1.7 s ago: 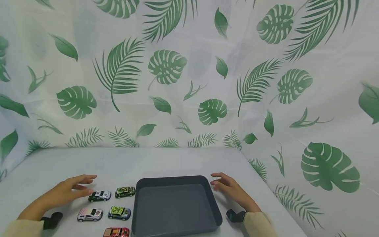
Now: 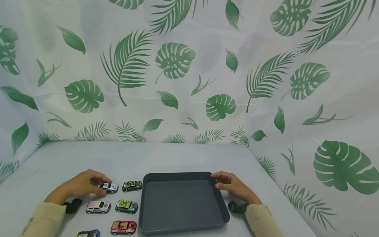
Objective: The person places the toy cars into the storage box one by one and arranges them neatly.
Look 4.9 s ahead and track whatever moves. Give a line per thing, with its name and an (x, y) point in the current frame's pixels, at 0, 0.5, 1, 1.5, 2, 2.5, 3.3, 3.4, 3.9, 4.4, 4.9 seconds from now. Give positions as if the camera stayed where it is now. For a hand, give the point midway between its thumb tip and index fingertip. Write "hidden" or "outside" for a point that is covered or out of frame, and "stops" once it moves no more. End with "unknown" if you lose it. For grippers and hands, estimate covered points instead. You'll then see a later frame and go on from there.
white and black toy car: (108, 188) (108, 180) (110, 179) (116, 176) (124, 175) (135, 173) (152, 173) (154, 173) (165, 173) (174, 174) (182, 176)
left hand: (115, 186) (116, 180) (118, 179) (124, 176) (133, 175) (143, 174) (161, 175) (163, 174) (172, 175) (181, 176) (189, 177)

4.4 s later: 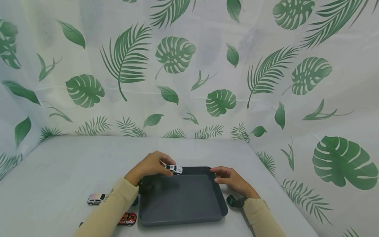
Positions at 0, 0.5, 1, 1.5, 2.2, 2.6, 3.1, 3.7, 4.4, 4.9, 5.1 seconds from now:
white and black toy car: (174, 169) (182, 171) (190, 174) (194, 177) (196, 180) stops
left hand: (180, 171) (188, 172) (196, 175) (201, 178) (202, 180) (202, 181) (201, 177) (198, 173) (186, 174) (173, 177) (166, 178)

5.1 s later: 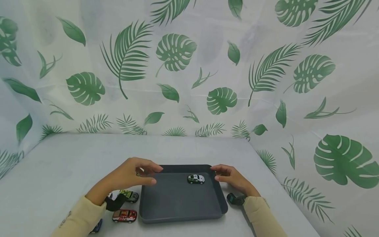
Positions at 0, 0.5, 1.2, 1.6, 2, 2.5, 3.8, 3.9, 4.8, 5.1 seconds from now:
white and pink toy car: (100, 196) (100, 196) (100, 196) (100, 196) (100, 196) (100, 196) (101, 195) (101, 195) (107, 185) (109, 182)
left hand: (166, 176) (150, 178) (129, 180) (120, 179) (115, 185) (111, 190) (111, 195) (111, 194) (117, 184) (121, 181)

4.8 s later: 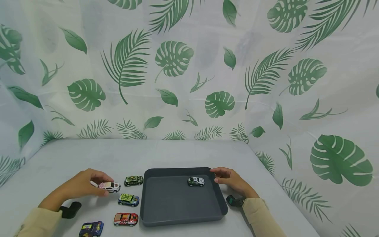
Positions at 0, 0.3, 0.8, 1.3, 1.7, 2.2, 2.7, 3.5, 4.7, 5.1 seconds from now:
white and pink toy car: (109, 187) (111, 184) (118, 181) (126, 179) (134, 178) (142, 178) (152, 177) (164, 178) (183, 180) (190, 182)
left hand: (118, 187) (121, 185) (128, 181) (136, 180) (144, 180) (152, 180) (161, 180) (173, 180) (191, 182) (198, 184)

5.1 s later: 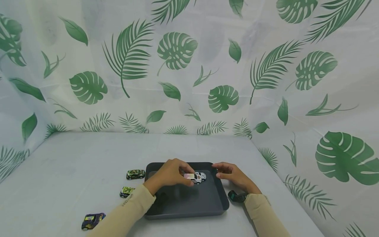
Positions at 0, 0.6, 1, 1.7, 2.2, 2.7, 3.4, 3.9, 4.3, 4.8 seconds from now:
white and pink toy car: (192, 178) (199, 180) (200, 183) (201, 186) stops
left hand: (200, 180) (207, 181) (208, 183) (209, 186) (208, 187) (207, 184) (200, 181) (188, 180) (176, 178) (159, 179)

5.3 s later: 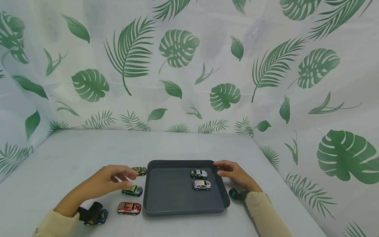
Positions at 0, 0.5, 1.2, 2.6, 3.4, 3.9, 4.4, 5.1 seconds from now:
dark blue and yellow toy car: (97, 217) (97, 217) (97, 217) (105, 201) (112, 194) (120, 190) (131, 188) (144, 185)
left hand: (143, 179) (129, 187) (110, 203) (116, 199) (120, 191) (130, 188) (141, 186) (154, 183)

